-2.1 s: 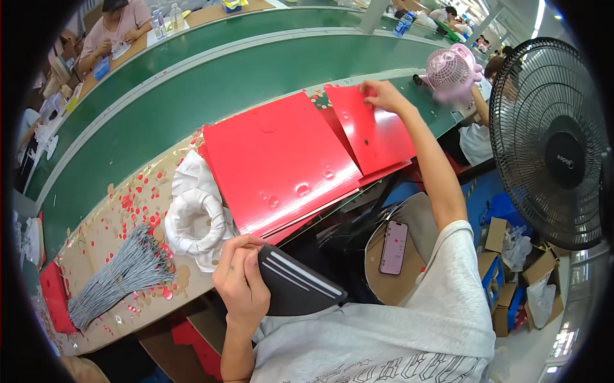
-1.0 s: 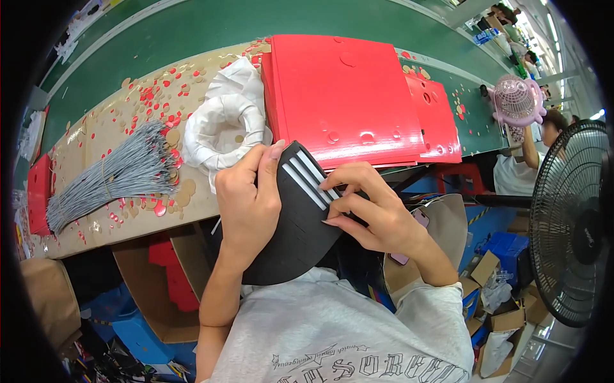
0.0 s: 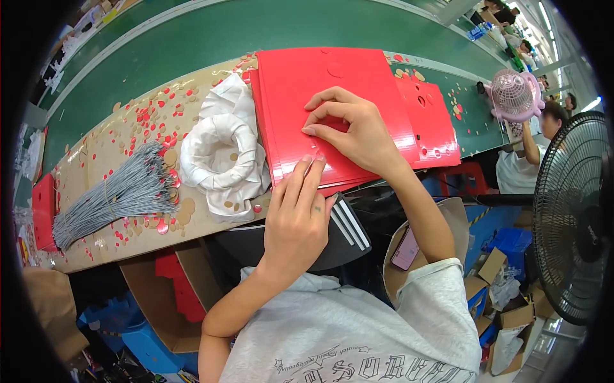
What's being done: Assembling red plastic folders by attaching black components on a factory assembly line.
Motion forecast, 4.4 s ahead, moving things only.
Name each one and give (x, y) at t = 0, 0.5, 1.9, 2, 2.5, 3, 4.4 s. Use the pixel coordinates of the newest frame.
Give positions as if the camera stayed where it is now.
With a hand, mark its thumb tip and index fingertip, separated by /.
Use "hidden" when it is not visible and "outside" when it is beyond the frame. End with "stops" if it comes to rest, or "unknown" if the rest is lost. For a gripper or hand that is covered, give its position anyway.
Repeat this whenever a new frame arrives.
black foam adhesive pad sheet: (326, 241) (332, 236) (334, 240) (334, 258) (309, 258) (294, 235) (325, 246)
glossy red sheet: (331, 110) (331, 110) (351, 102) (391, 84) (421, 122) (428, 122) (428, 122)
small black foam pad: (309, 130) (313, 134) (317, 128) (374, 95) (412, 133) (419, 134) (419, 134)
left hand: (326, 201)/(314, 201) (327, 196)/(316, 187) (326, 197)/(314, 201) (305, 213)/(298, 219) (274, 196)/(272, 217) (267, 171)/(265, 187) (325, 199)/(305, 198)
right hand: (309, 129)/(308, 121) (342, 89)/(338, 72) (370, 47)/(367, 32) (406, 27)/(404, 14) (423, 97)/(420, 82) (330, 246)/(318, 228) (309, 130)/(309, 123)

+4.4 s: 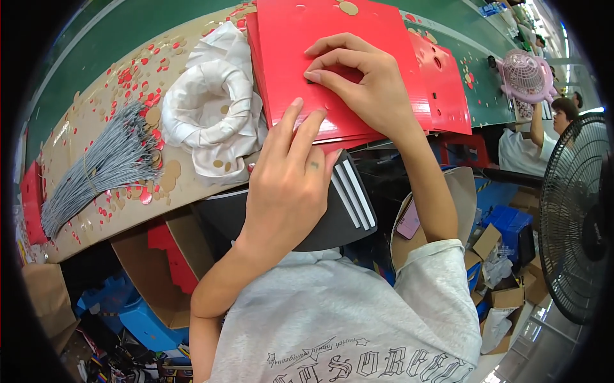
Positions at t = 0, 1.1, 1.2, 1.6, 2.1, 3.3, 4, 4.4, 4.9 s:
black foam adhesive pad sheet: (331, 213) (331, 205) (330, 205) (333, 200) (332, 205) (272, 215) (310, 217) (282, 312) (287, 224)
glossy red sheet: hidden hidden hidden hidden (334, 59) (359, 56) (369, 51) (367, 26) (334, 57)
left hand: (330, 158)/(308, 157) (317, 167)/(304, 167) (316, 167)/(303, 163) (320, 159)/(307, 161) (312, 153)/(303, 157) (235, 107)/(244, 110) (263, 134)/(257, 103) (194, 238)/(237, 171) (259, 144)/(263, 145)
right hand: (314, 78)/(314, 72) (351, 35)/(345, 23) (341, 44)/(332, 31) (316, 95)/(318, 84) (407, 91)/(443, 63) (452, 50)/(460, 22) (456, 53)/(462, 13) unknown

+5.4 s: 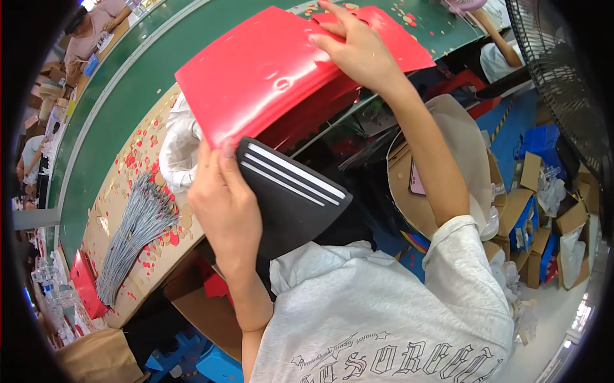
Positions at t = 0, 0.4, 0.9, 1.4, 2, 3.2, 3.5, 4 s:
black foam adhesive pad sheet: (286, 201) (244, 200) (252, 207) (264, 202) (211, 273) (298, 212) (299, 211) (302, 209)
glossy red sheet: (259, 75) (239, 55) (237, 63) (239, 78) hidden hidden hidden hidden
stack of glossy red sheets: (264, 81) (248, 66) (245, 74) (245, 86) (287, 22) (269, 86) stops
small black foam pad: hidden hidden hidden hidden hidden (249, 115) (366, 46) (366, 46)
left hand: (224, 146)/(231, 143) (165, 148)/(194, 154) (177, 158)/(187, 146) (196, 162)/(192, 144) (130, 243)/(164, 233) (272, 175)/(263, 168) (270, 174)/(262, 177) (272, 171)/(263, 179)
right hand: (316, 37)/(325, 6) outside (310, 7)/outside (293, 43)/(298, 10) outside (252, 114)/(245, 105) (270, 73)/(244, 43) (273, 41)/(260, 15)

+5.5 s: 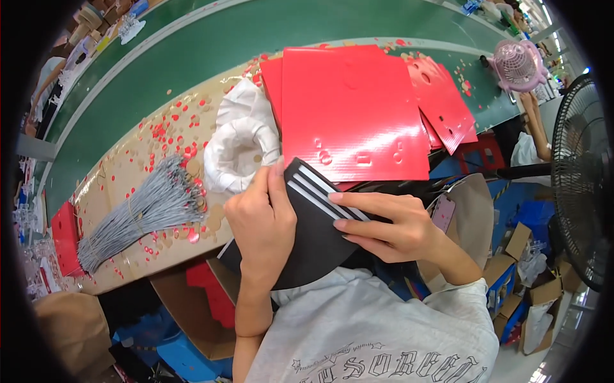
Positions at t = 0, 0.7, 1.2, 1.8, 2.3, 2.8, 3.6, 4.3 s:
black foam adhesive pad sheet: (309, 230) (316, 234) (307, 239) (300, 232) (338, 237) (342, 232) stops
left hand: (276, 166)/(280, 176) (272, 162)/(276, 177) (278, 164)/(280, 182) (253, 173)/(258, 187) (327, 193)/(313, 191) (329, 192)/(317, 187) (325, 191)/(316, 192) (330, 192)/(316, 194)
right hand: (351, 233)/(341, 221) (356, 242)/(358, 232) (349, 248)/(350, 240) (356, 237)/(364, 230) (320, 129)/(320, 125) (355, 102)/(351, 82) (357, 78)/(351, 63) (357, 74)/(360, 54)

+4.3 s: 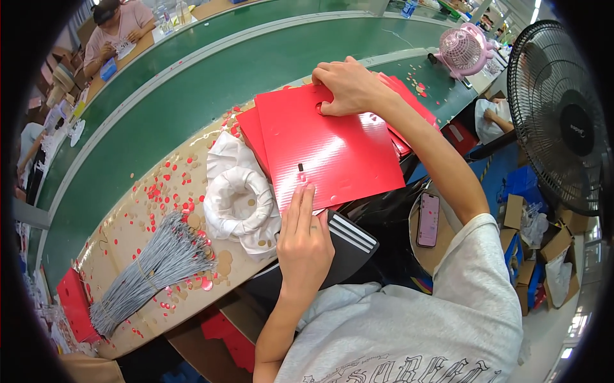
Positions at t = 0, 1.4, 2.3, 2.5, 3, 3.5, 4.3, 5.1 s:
black foam adhesive pad sheet: (345, 249) (332, 276) (319, 250) (318, 256) (327, 284) (322, 295) (322, 289) (337, 238)
glossy red sheet: (328, 146) (397, 110) (403, 114) stops
small black foam pad: (300, 167) (405, 121) (406, 127) stops
left hand: (324, 215)/(312, 219) (284, 241)/(289, 251) (290, 228)/(296, 240) (297, 237)/(300, 247) (295, 250)/(293, 265) (291, 251)/(284, 271) (284, 259)/(282, 271) (307, 221)/(306, 211)
right hand: (324, 105)/(323, 86) (393, 88)/(373, 73) (343, 239)/(336, 236) (337, 244)/(333, 239) (330, 264)/(324, 253) (312, 270)/(310, 259) (324, 247)/(328, 241) (291, 162)/(290, 158)

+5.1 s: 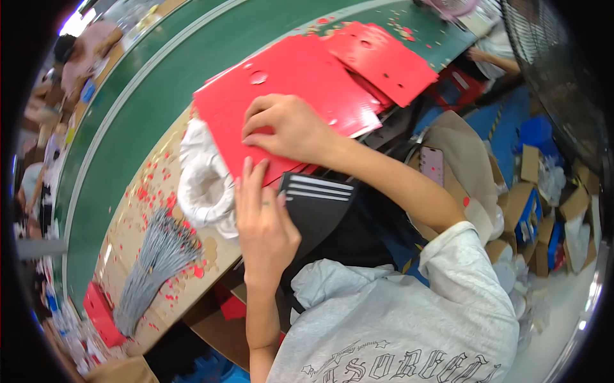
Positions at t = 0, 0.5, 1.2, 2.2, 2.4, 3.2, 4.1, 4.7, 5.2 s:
black foam adhesive pad sheet: (312, 213) (299, 222) (297, 224) (315, 204) (313, 212) (312, 206) (304, 237) (291, 223) (301, 245)
glossy red sheet: (283, 103) (283, 103) (283, 103) (283, 103) (283, 103) (275, 100) (377, 43) (368, 55) (368, 55)
small black foam pad: hidden hidden hidden (244, 145) (244, 145) (242, 143) (384, 54) (373, 73) (373, 73)
left hand: (276, 199)/(273, 188) (261, 201)/(261, 198) (258, 202)/(259, 199) (280, 206)/(276, 204) (277, 213)/(271, 205) (280, 210)/(274, 209) (253, 242)/(252, 246) (238, 188)/(244, 196) (276, 185)/(276, 199)
right hand: (250, 140)/(248, 136) (238, 154)/(249, 150) (251, 155)/(241, 146) (265, 92)/(257, 81) (257, 94)/(254, 79) (240, 70)/(224, 54) (362, 12)/(338, 2) (314, 167)/(275, 151) (312, 211)/(301, 198)

